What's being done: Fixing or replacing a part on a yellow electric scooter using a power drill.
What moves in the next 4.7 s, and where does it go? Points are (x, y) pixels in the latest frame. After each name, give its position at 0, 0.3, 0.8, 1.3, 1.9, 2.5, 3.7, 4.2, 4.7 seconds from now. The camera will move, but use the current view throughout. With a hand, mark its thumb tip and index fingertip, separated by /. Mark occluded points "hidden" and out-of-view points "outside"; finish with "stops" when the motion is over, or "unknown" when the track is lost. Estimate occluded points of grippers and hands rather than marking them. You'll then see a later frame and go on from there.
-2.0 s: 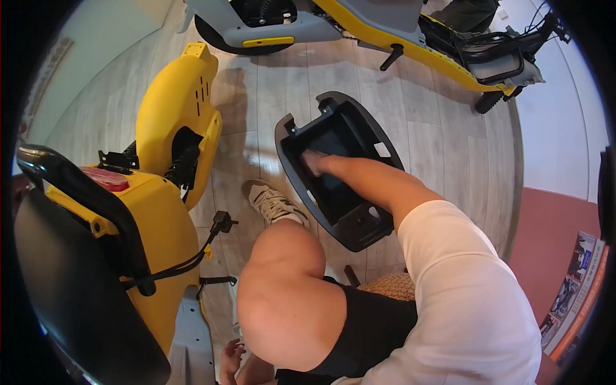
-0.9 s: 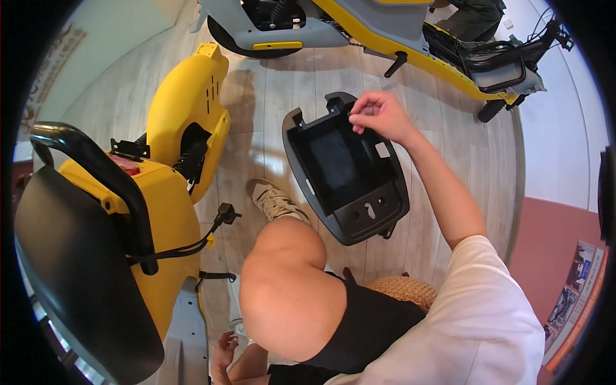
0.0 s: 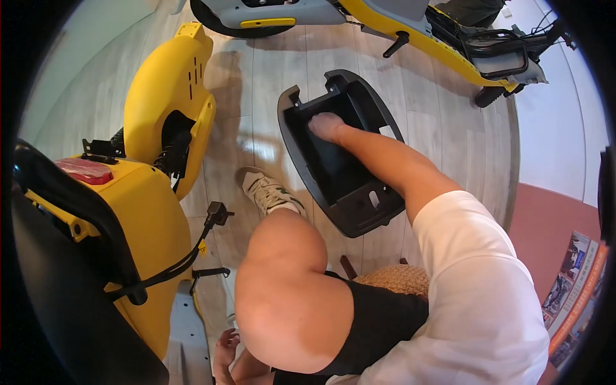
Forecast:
small black screw: hidden hidden (377, 153) (402, 190) (379, 147) (362, 120) (366, 125) hidden hidden
left hand: (239, 340)/(234, 331) (237, 337)/(232, 328) (234, 332)/(226, 321) (235, 339)/(226, 328) (245, 340)/(234, 328) (242, 341)/(234, 332) unknown
right hand: (315, 130)/(319, 131) (321, 135)/(319, 134) (386, 156)/(373, 144) (410, 199)/(392, 182) (396, 130)/(378, 116) (367, 125)/(364, 119) (370, 129)/(367, 120) (346, 133)/(347, 131) (359, 115)/(349, 113)

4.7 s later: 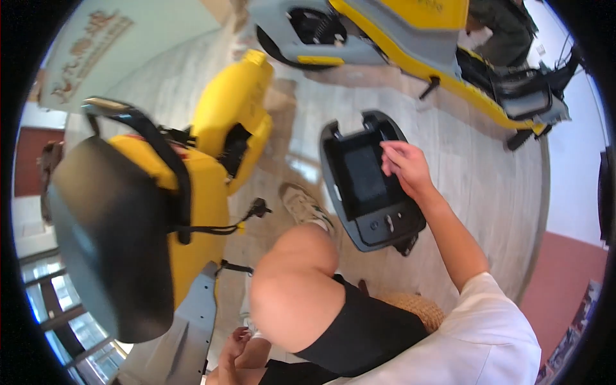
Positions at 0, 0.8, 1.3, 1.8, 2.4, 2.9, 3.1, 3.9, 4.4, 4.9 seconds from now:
small black screw: hidden hidden (105, 370) (187, 343) (214, 330) (212, 312) (212, 306) hidden hidden hidden
left hand: (249, 335)/(245, 328) (254, 319)/(247, 307) (253, 322)/(245, 310) (195, 332)/(188, 330) (219, 328)/(213, 324) (215, 313)/(212, 313) (212, 304)/(210, 303) (222, 277)/(218, 275) (220, 325)/(219, 313) (212, 345)/(210, 334)

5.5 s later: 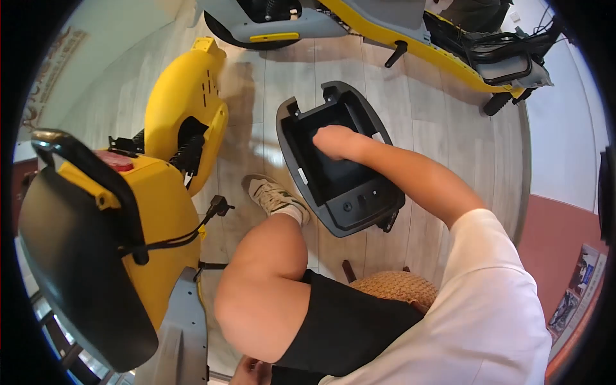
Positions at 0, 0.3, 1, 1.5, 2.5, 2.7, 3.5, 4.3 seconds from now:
left hand: (260, 363)/(259, 357) (259, 360)/(256, 355) (252, 347)/(253, 343) (257, 348)/(253, 341) (272, 354)/(268, 349) (269, 355)/(268, 350) (252, 342)/(245, 336) (220, 378)/(214, 380)
right hand: (331, 151)/(333, 148) (320, 148)/(317, 146) (314, 160)/(311, 157) (332, 164)/(333, 157) (327, 135)/(324, 133) (332, 149)/(328, 146) (335, 213)/(332, 209) (221, 379)/(224, 373)

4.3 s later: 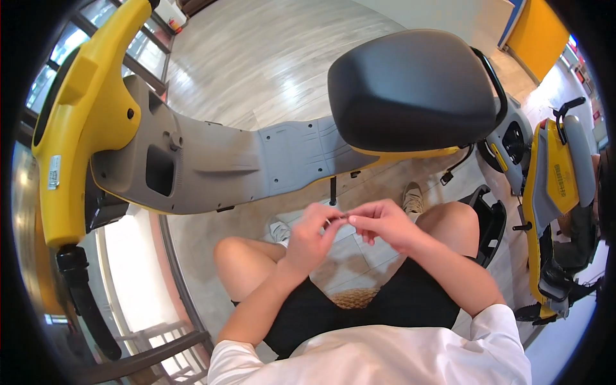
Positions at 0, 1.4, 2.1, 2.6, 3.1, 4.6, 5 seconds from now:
small black screw: (344, 218) (320, 176) hidden hidden hidden hidden hidden
left hand: (343, 220)/(339, 214) (320, 176)/(319, 174) (279, 181)/(275, 182) (288, 214)/(284, 213) (296, 226)/(293, 225) (463, 254)/(474, 235) (463, 249)/(472, 238)
right hand: (353, 220)/(349, 222) (358, 263)/(357, 251) (517, 253)/(514, 256) (416, 276)/(426, 268) (420, 275)/(426, 270) (474, 228)/(476, 230) (452, 233)/(452, 228)

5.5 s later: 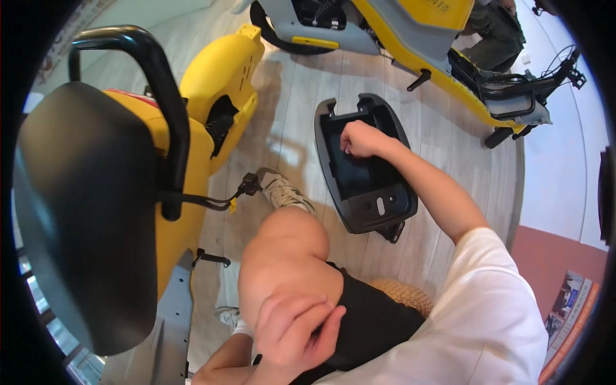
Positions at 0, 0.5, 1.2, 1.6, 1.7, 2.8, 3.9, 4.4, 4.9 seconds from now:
black and red cordless drill: (391, 232) (391, 232) (391, 232) (377, 220) (388, 220) (243, 308) (215, 304) (216, 299) (216, 298)
small black screw: hidden (390, 248) (295, 315) hidden hidden (145, 336) (148, 342) (150, 337) (155, 326)
left hand: (336, 307)/(330, 309) (360, 295)/(354, 276) (299, 318)/(296, 306) (218, 357)/(211, 348) (224, 351)/(219, 346) (144, 339)/(145, 335) (148, 347)/(145, 344) (149, 342)/(148, 338) (153, 330)/(154, 327)
right hand: (353, 149)/(348, 146) (400, 250)/(387, 236) (406, 290)/(398, 274) (373, 222)/(381, 221) (370, 224)/(371, 213) (269, 376)/(254, 367) (230, 347)/(218, 339) (229, 343)/(223, 334) (228, 341)/(224, 332)

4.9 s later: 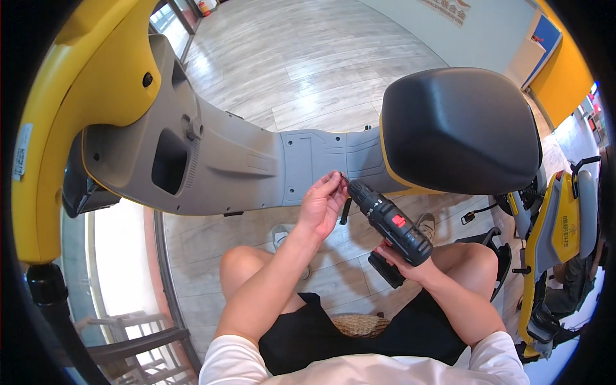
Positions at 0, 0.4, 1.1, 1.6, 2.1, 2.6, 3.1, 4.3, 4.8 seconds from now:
black and red cordless drill: (392, 226) (392, 225) (379, 225) (366, 232) (357, 223) (356, 218) stops
small black screw: (342, 175) (343, 177) (345, 194) hidden hidden hidden hidden hidden hidden
left hand: (333, 174)/(336, 174) (335, 173)/(339, 174) (342, 189)/(347, 191) (346, 200)/(354, 204) (339, 194)/(347, 198) (340, 191)/(346, 197) (339, 195)/(347, 202) (337, 195)/(351, 198) (336, 194)/(345, 195)
right hand: (378, 251)/(382, 245) (380, 249)/(385, 243) (371, 243)/(375, 227) (372, 245)/(374, 230) (363, 233)/(366, 221) (363, 228)/(366, 218) (361, 222)/(364, 215) stops

